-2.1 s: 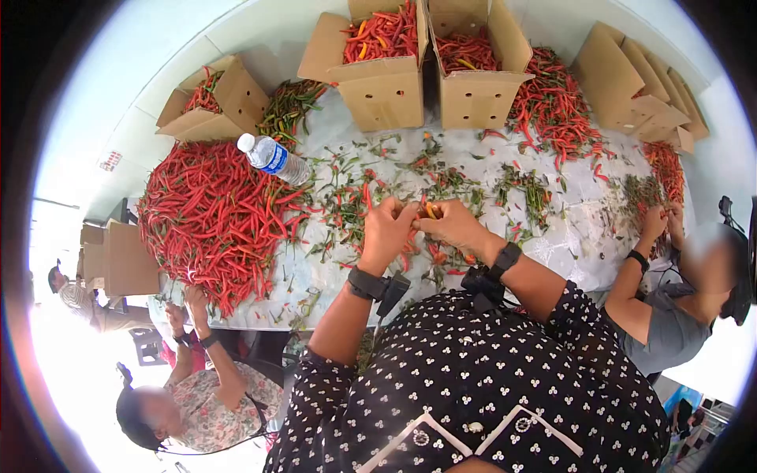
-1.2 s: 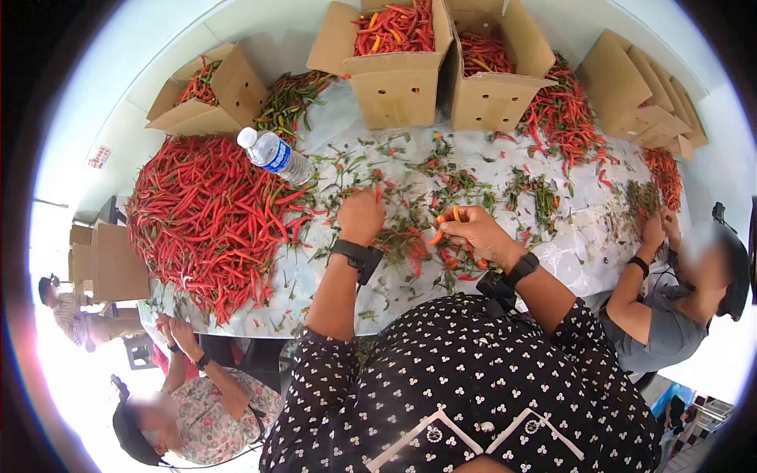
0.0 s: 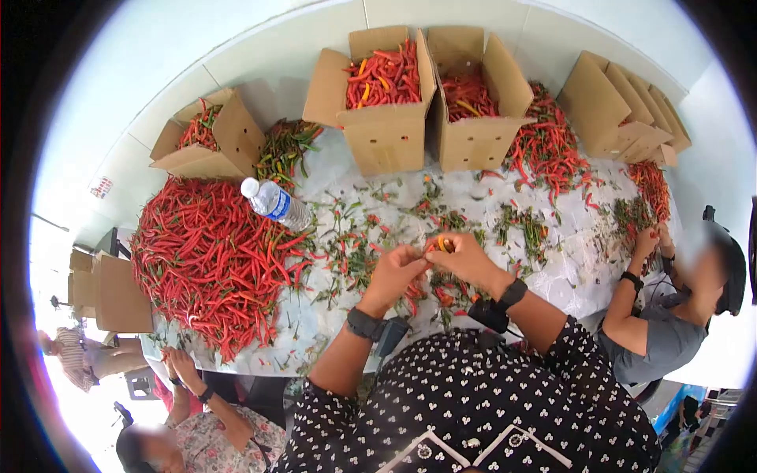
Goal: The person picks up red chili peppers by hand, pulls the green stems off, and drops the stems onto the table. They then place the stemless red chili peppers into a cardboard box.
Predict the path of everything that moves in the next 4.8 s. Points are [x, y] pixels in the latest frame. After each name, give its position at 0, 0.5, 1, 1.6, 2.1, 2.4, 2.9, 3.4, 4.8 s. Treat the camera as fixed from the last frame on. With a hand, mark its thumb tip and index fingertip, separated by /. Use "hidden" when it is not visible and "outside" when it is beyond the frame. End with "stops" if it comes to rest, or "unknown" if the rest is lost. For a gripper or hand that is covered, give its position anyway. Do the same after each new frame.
handful of red and orange chili peppers: [441, 245] [466, 165] [468, 235] [477, 254] [537, 300] [547, 278] [506, 83] hidden hidden
orange chili pepper: [422, 257] [393, 159] hidden hidden hidden hidden hidden hidden hidden
handful of red chili peppers: hidden hidden hidden hidden hidden hidden hidden [432, 269] [424, 284]
left hand: [424, 261]/[425, 258] [376, 174]/[373, 172] [372, 204]/[370, 196] [407, 299]/[409, 286] [362, 289]/[360, 285] [400, 280]/[397, 274] [387, 283]/[388, 272] [425, 281]/[421, 276] [412, 280]/[414, 281]
right hand: [431, 255]/[433, 255] [462, 162]/[461, 165] [473, 213]/[455, 217] [492, 228]/[465, 237] [537, 287]/[530, 290] [551, 261]/[543, 272] [503, 64]/[497, 67] [426, 268]/[426, 268] [420, 284]/[417, 283]

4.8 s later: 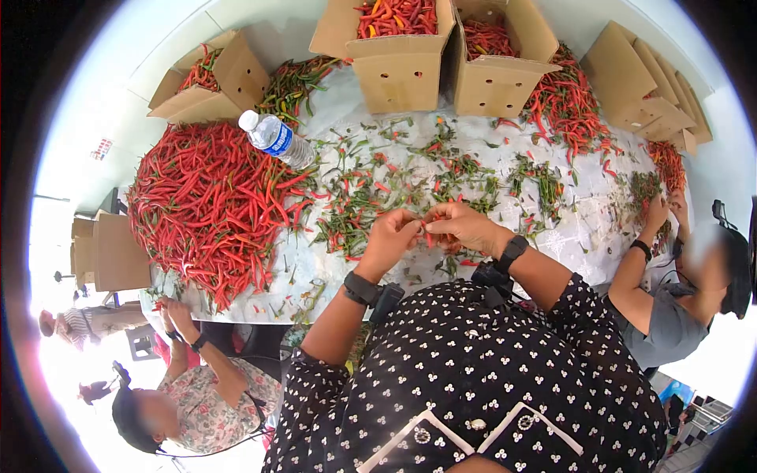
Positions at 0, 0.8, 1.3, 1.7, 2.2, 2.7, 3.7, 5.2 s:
handful of red chili peppers: [432, 227] [461, 219] [503, 232] [458, 203] [454, 214] [438, 234] [458, 15] hidden
left hand: [418, 222]/[421, 223] [461, 198]/[457, 199] [445, 245]/[446, 240] [398, 231]/[393, 225] [435, 214]/[434, 215] [412, 218]/[408, 213] [373, 205]/[376, 198] [422, 221]/[427, 216]
right hand: [427, 226]/[424, 226] [457, 199]/[448, 212] [493, 234]/[491, 235] [455, 210]/[457, 206] [443, 226]/[443, 222] [431, 232]/[432, 237] [433, 9]/[431, 6] [434, 206]/[435, 208]

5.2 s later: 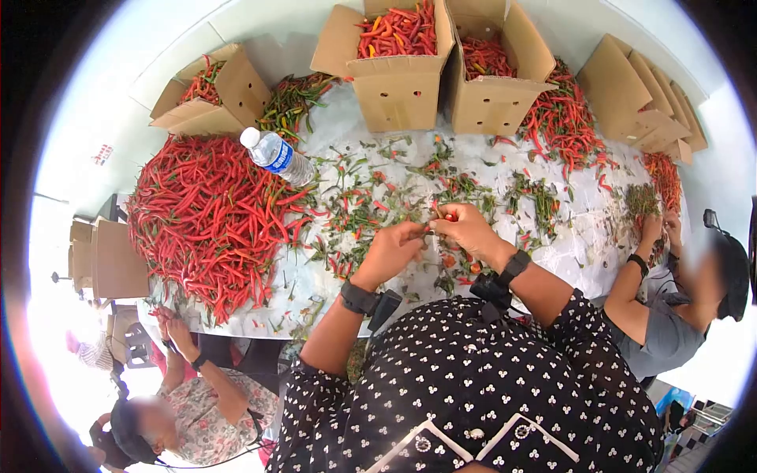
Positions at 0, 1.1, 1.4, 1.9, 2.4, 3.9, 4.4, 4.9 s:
red chili pepper: [441, 213] [454, 79] hidden hidden hidden hidden hidden hidden
pile of green chili stems: [402, 207] [402, 207] [402, 207] [402, 207] [430, 226] [409, 242] stops
handful of red chili peppers: hidden hidden hidden hidden hidden [421, 251] [433, 222] [415, 233]
left hand: [421, 240]/[425, 235] [349, 226]/[351, 223] [318, 265]/[307, 246] [352, 204]/[347, 184] [406, 226]/[410, 207] [405, 270]/[408, 270] [406, 261]/[408, 254] [400, 247]/[405, 234]
right hand: [432, 226]/[433, 228] [434, 85]/[429, 86] [550, 210]/[550, 204] [506, 209]/[504, 191] [454, 229]/[446, 212] [416, 267]/[417, 260] [429, 231]/[427, 231] [403, 239]/[407, 238]

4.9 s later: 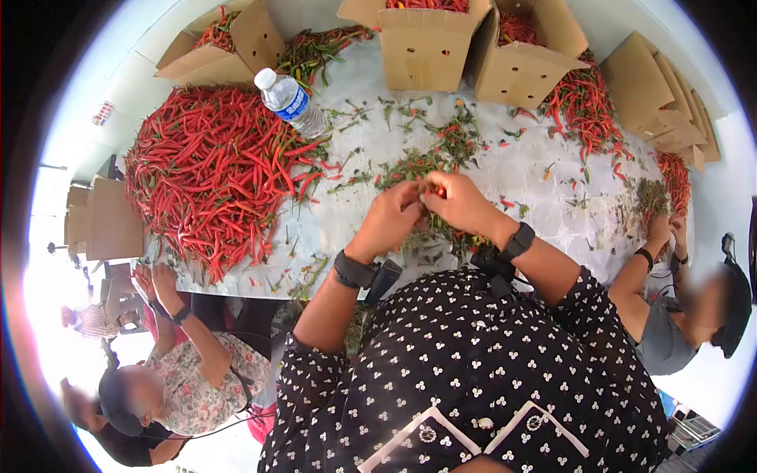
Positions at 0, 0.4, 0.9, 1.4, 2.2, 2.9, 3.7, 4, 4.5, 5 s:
pile of green chili stems: [432, 171] [432, 171] [432, 171] [466, 203] [416, 198] [396, 190] [401, 167] hidden hidden hidden
handful of red chili peppers: [435, 190] [485, 174] [482, 211] [521, 202] [544, 195] [579, 26] outside hidden hidden hidden
left hand: [418, 203]/[424, 191] [373, 219]/[378, 210] [416, 224]/[414, 220] [451, 186]/[446, 179] [454, 255]/[458, 231] [366, 285]/[362, 266] [422, 172]/[417, 153] [388, 280]/[382, 266] [433, 248]/[432, 232] [490, 201]/[495, 170]
right hand: [422, 195]/[426, 195] [474, 175]/[478, 189] [466, 216]/[457, 213] [515, 199]/[512, 205] [560, 172]/[533, 170] [578, 17]/[573, 19] outside [522, 203]/[514, 183] [507, 219]/[502, 198] [614, 123]/[626, 110]

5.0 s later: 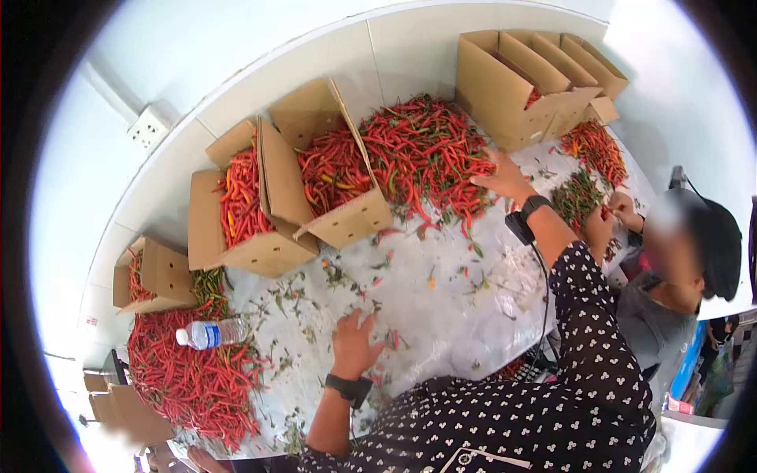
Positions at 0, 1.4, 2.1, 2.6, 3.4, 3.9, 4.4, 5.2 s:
heap of red chili peppers with stems: [452, 171] [386, 285] [358, 308] stops
small bunch of red chili peppers: hidden hidden [311, 358] [293, 355] [287, 364] stops
handful of red chili peppers: hidden hidden hidden hidden [372, 356] [320, 366] [327, 351] [345, 342]
left hand: [380, 346]/[372, 317] [402, 343]/[407, 336] [329, 366]/[328, 352] [311, 376]/[312, 366] [300, 363]/[294, 360] [315, 372]/[324, 374] [317, 364]/[321, 366] [339, 406]/[340, 405]
right hand: [474, 180]/[485, 147] [400, 282]/[404, 252] [379, 336]/[373, 316] [412, 314]/[411, 305] [363, 349]/[367, 358] [316, 371]/[317, 368] [323, 358]/[323, 354] [335, 336]/[340, 345]

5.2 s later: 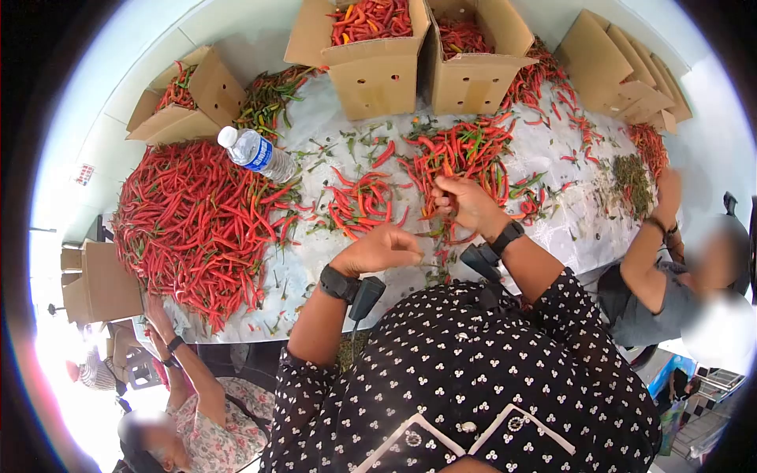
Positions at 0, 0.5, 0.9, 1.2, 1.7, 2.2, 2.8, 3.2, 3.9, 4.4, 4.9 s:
handful of red chili peppers: [445, 189] [431, 200] [412, 212] [420, 193] [424, 192] [427, 206] [425, 194] [425, 193] [432, 197] [433, 196] [438, 190]
left hand: [418, 262]/[415, 264] [426, 217]/[427, 220] [392, 227]/[400, 232] [403, 219]/[408, 228] [411, 220]/[408, 222] [420, 233]/[416, 237] [407, 221]/[408, 221] [406, 221]/[405, 217] [422, 232]/[414, 236] [371, 207]/[359, 196] [423, 207]/[422, 196]
right hand: [436, 179]/[436, 192] [438, 176]/[417, 182] [408, 209]/[401, 211] [410, 202]/[413, 199] [418, 196]/[420, 200] [424, 198]/[425, 204] [420, 198]/[416, 199] [421, 196]/[418, 199] [431, 187]/[432, 196] [439, 178]/[424, 194] [447, 171]/[423, 177]

